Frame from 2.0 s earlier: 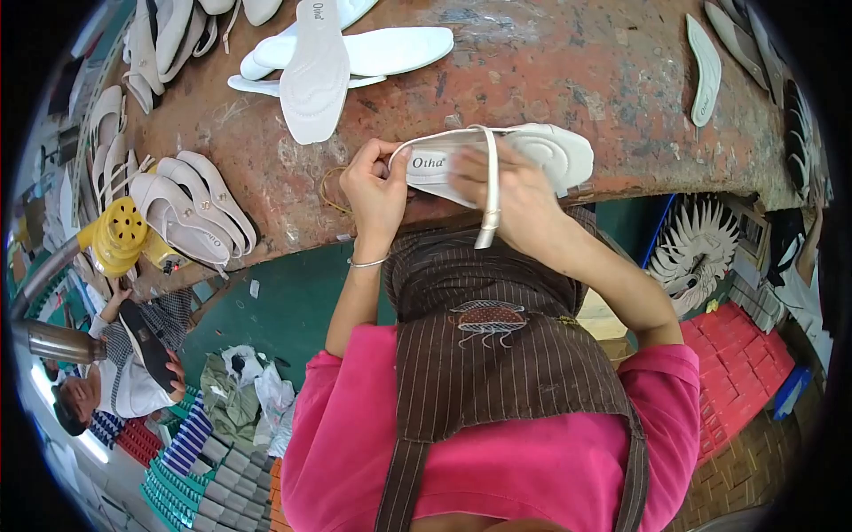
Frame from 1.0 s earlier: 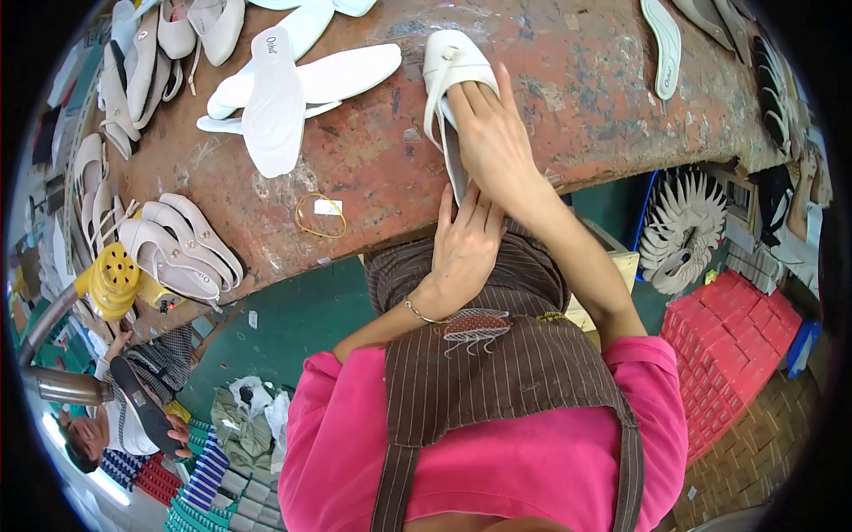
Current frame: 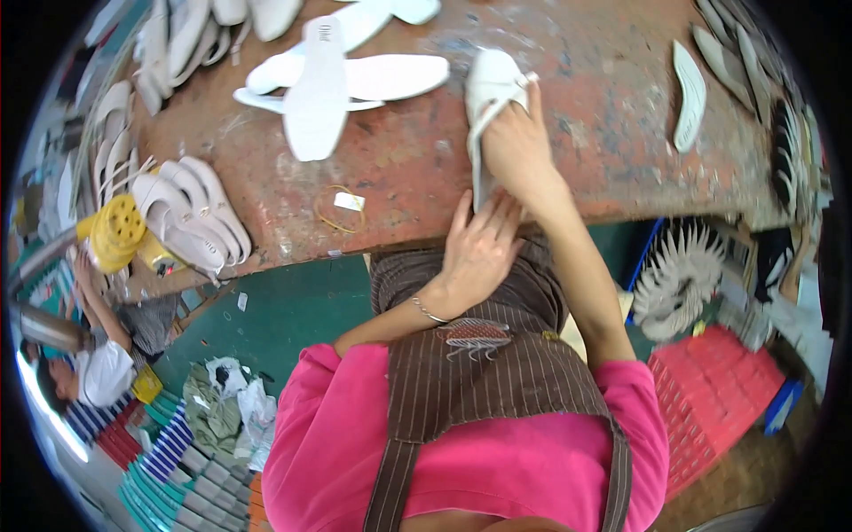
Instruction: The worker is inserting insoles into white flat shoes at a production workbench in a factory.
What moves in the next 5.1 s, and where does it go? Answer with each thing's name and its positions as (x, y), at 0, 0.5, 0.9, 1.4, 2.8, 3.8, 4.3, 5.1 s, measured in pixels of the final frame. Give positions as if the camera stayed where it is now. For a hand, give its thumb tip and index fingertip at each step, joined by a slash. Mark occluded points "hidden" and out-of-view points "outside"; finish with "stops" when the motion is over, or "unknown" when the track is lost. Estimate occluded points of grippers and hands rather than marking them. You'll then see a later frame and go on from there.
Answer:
white flat shoe: (497, 126) (133, 183) (156, 227) stops
white flat shoe: hidden outside outside outside (464, 176) (473, 134) (472, 119) (474, 123)
Otha insole: (499, 144) (138, 196) (161, 237) stops
Otha insole: (690, 96) (685, 81) (672, 107) (656, 234) (465, 176) (470, 153) (479, 187) (476, 148)
left hand: (516, 244)/(518, 205) (185, 204)/(175, 204) (185, 240)/(166, 247) outside (380, 172)/(378, 182) (463, 187)/(447, 187) (430, 186)/(419, 175) (497, 245)/(499, 218)
right hand: (488, 129)/(489, 119) (676, 112)/(695, 110) (670, 119)/(681, 103) (675, 206)/(659, 178) (425, 201)/(415, 187) (480, 122)/(483, 82) (486, 202)/(466, 164) (470, 140)/(468, 105)

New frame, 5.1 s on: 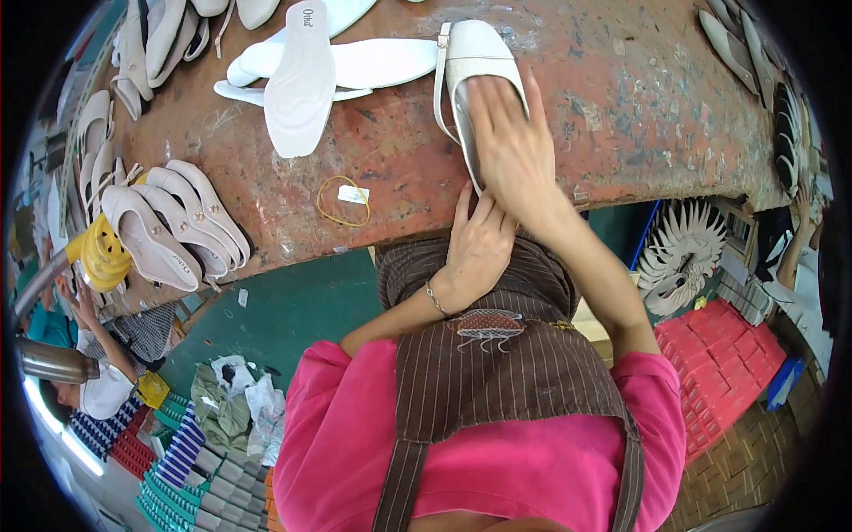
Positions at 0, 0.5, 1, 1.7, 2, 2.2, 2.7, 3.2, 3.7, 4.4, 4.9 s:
white flat shoe: (485, 104) (484, 96) (479, 92) (250, 208) stops
white flat shoe: hidden hidden hidden hidden hidden hidden hidden hidden outside (446, 168) (458, 162)
Otha insole: (490, 130) (488, 122) (482, 115) (258, 226) stops
Otha insole: (301, 80) (301, 80) (301, 80) (412, 45) (490, 53) (568, 50) (665, 85) (670, 115) (697, 143) (636, 145) (603, 161)
Otha insole: (375, 63) (375, 63) (375, 63) (465, 19) outside (611, 7) (668, 33) stops
Otha insole: (280, 47) (280, 47) (280, 47) (280, 47) (394, 43) (553, 89) outside stops
Otha insole: (253, 96) (253, 96) (253, 96) (253, 96) (435, 112) (492, 109) (473, 87) stops
Otha insole: outside outside outside outside outside outside outside outside hidden (415, 86) (434, 102)
left hand: (510, 230)/(512, 201) (507, 225)/(512, 198) (522, 187)/(512, 162) (303, 252)/(292, 254) (401, 96)/(340, 39) (525, 41)/outside outside unknown
right hand: (482, 122)/(479, 85) (473, 110)/(467, 80) (470, 85)/(462, 75) (411, 66)/(421, 0) (488, 110)/(484, 28) (551, 105)/(542, 36) (676, 82)/(667, 54) (679, 115)/(673, 93) (711, 112)/(686, 75) (616, 95)/(628, 82) (601, 129)/(586, 94)

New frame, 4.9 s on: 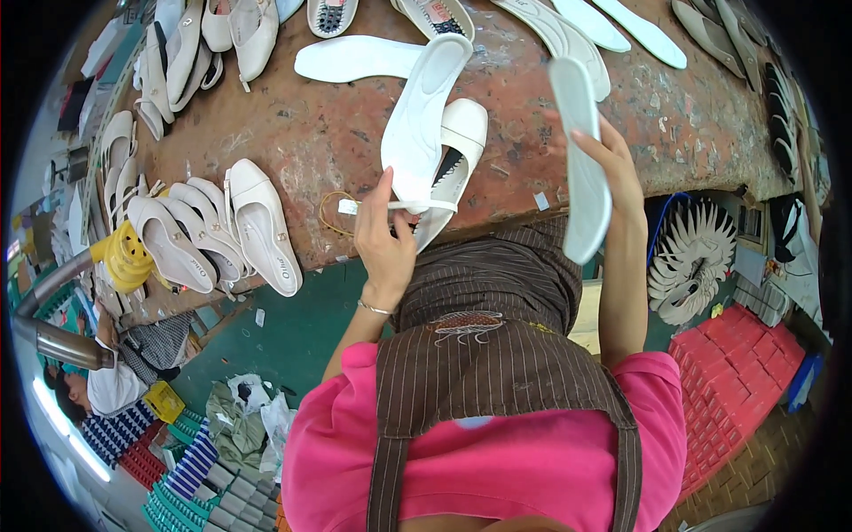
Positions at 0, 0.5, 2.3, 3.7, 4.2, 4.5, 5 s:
white flat shoe: (446, 173) (441, 179) (427, 196) (456, 147) (448, 142) (450, 139) (443, 140)
Otha insole: (583, 160) (547, 74) stops
Otha insole: (422, 120) (436, 116) (429, 195) (460, 190) (454, 164) (454, 158) (448, 158)
left hand: (399, 210)/(386, 168) (394, 197)/(407, 162) (365, 210)/(346, 198) (482, 250)/(472, 209) (484, 244)/(473, 206) (482, 242)/(470, 207) (480, 224)/(468, 192)
right hand: (573, 127)/(561, 98) (427, 124)/(437, 96) (391, 218)/(376, 206) (468, 210)/(459, 185) (445, 162)/(438, 123) (447, 176)/(438, 132) (441, 134)/(442, 123)

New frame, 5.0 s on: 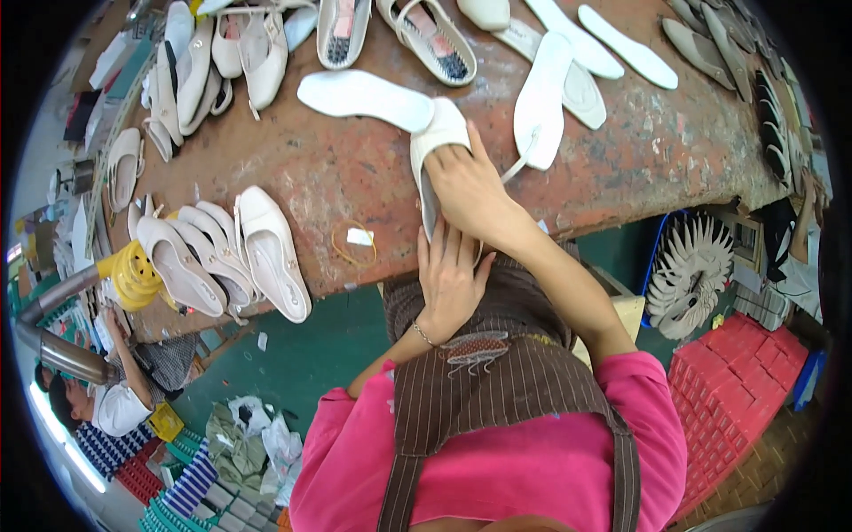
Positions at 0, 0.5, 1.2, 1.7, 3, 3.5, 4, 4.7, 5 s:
white flat shoe: (443, 173) (308, 222) (310, 231) stops
white flat shoe: (264, 60) (264, 60) (258, 64) (335, 132) (503, 200) (510, 194) (533, 172) stops
Otha insole: (542, 100) (545, 102) (619, 215) (619, 204) (508, 209) (512, 198) (530, 215) (526, 196) (530, 188)
Otha insole: (449, 190) (315, 237) hidden hidden (312, 245) stops
left hand: (481, 252)/(468, 223) (352, 265)/(344, 268) (293, 32)/(256, 33) (330, 157)/(313, 105) (443, 184)/(432, 178) (428, 178)/(425, 184) (518, 277)/(517, 242) (506, 273)/(513, 251) (508, 267)/(517, 248)
right hand: (442, 168)/(442, 156) (538, 103)/(571, 74) (644, 195)/(618, 170) (650, 184)/(611, 159) (479, 210)/(472, 189) (499, 217)/(485, 196) (530, 234)/(535, 218) (505, 214)/(508, 175) (513, 181)/(521, 138)

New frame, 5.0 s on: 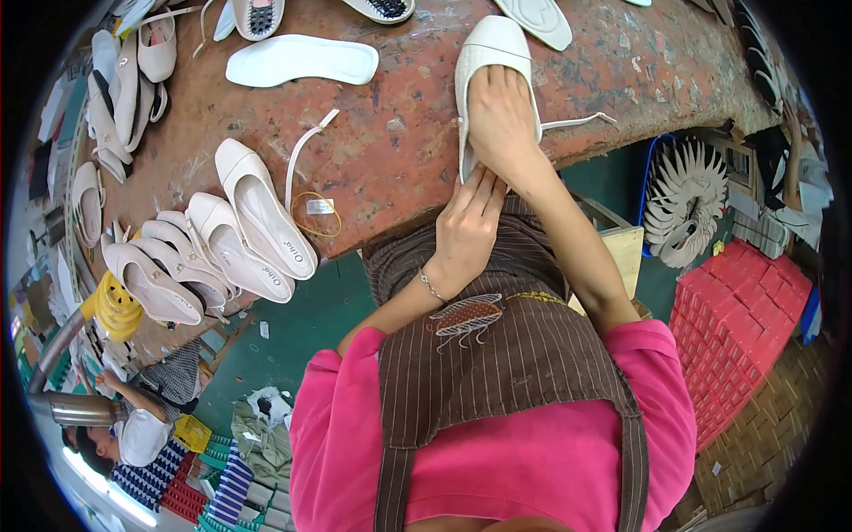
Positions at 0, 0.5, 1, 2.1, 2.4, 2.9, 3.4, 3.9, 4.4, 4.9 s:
white flat shoe: (497, 96) (490, 98) (484, 100) (245, 216) stops
white flat shoe: (125, 90) (125, 90) (125, 90) (125, 90) (130, 93) (429, 128) (448, 127) (439, 132) (441, 124) (467, 101)
Otha insole: (499, 120) (494, 119) (494, 115) (259, 233) stops
Otha insole: (302, 60) (302, 60) (302, 60) (295, 48) (459, 98) (632, 120) (478, 130) (445, 134) (446, 126) (478, 140)
left hand: (490, 211)/(496, 189) (491, 210)/(495, 187) (498, 193)/(499, 162) (155, 161)/(142, 157) (148, 80)/(127, 74) (531, 154)/(498, 93) (369, 141)/(347, 119) (371, 133)/(354, 125) (352, 124)/(348, 129) (502, 217)/(491, 193)
right hand: (481, 116)/(482, 68) (475, 114)/(477, 75) (472, 92)/(475, 69) (365, 72)/(349, 38) (507, 99)/(466, 77) (659, 92)/(615, 47) (446, 144)/(428, 126) (408, 144)/(390, 126) (435, 153)/(408, 135) (500, 152)/(490, 126)

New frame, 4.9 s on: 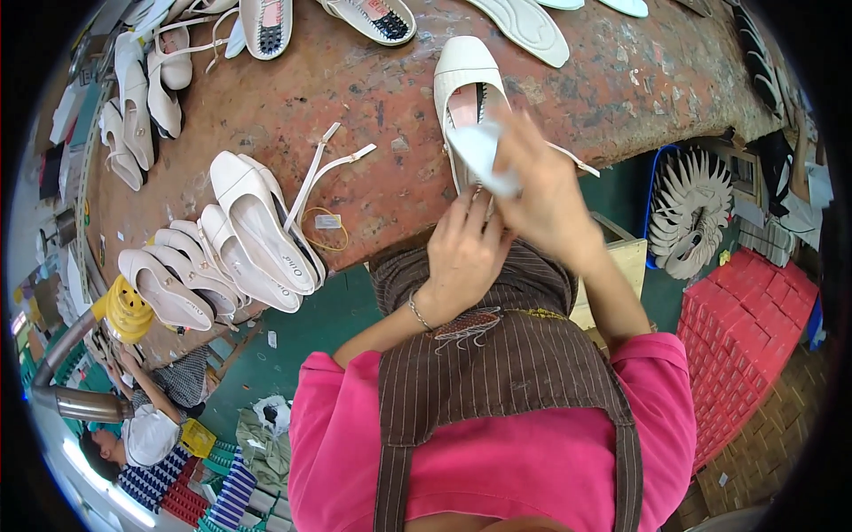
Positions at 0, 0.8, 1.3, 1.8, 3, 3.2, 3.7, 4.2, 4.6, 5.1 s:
white flat shoe: (473, 117) (473, 109) (476, 109) (256, 141) (242, 230) stops
white flat shoe: (164, 96) (164, 96) (164, 96) (164, 96) (175, 85) (176, 82) (119, 117) (425, 134) (432, 140) (433, 139)
Otha insole: (482, 157) (480, 129) (482, 131) (263, 178) (252, 255) stops
Otha insole: (524, 27) (524, 27) (524, 27) (497, 1) (574, 110) (578, 113) (592, 136) (525, 125) (440, 144) (444, 145)
left hand: (505, 232)/(495, 208) (494, 227)/(493, 190) (503, 223)/(499, 181) (325, 224)/(313, 228) (183, 121)/(173, 114) (188, 122)/(172, 109) (58, 183)/(51, 146) (351, 210)/(343, 191) (375, 177)/(347, 164) (358, 164)/(357, 164)
right hand: (503, 169)/(493, 143) (473, 135)/(473, 91) (469, 109)/(471, 94) (493, 11)/outside (592, 74)/(555, 60) (598, 76)/(560, 61) (623, 101)/(576, 83) (553, 146)/(541, 112) (411, 169)/(394, 155) (409, 181)/(381, 173)

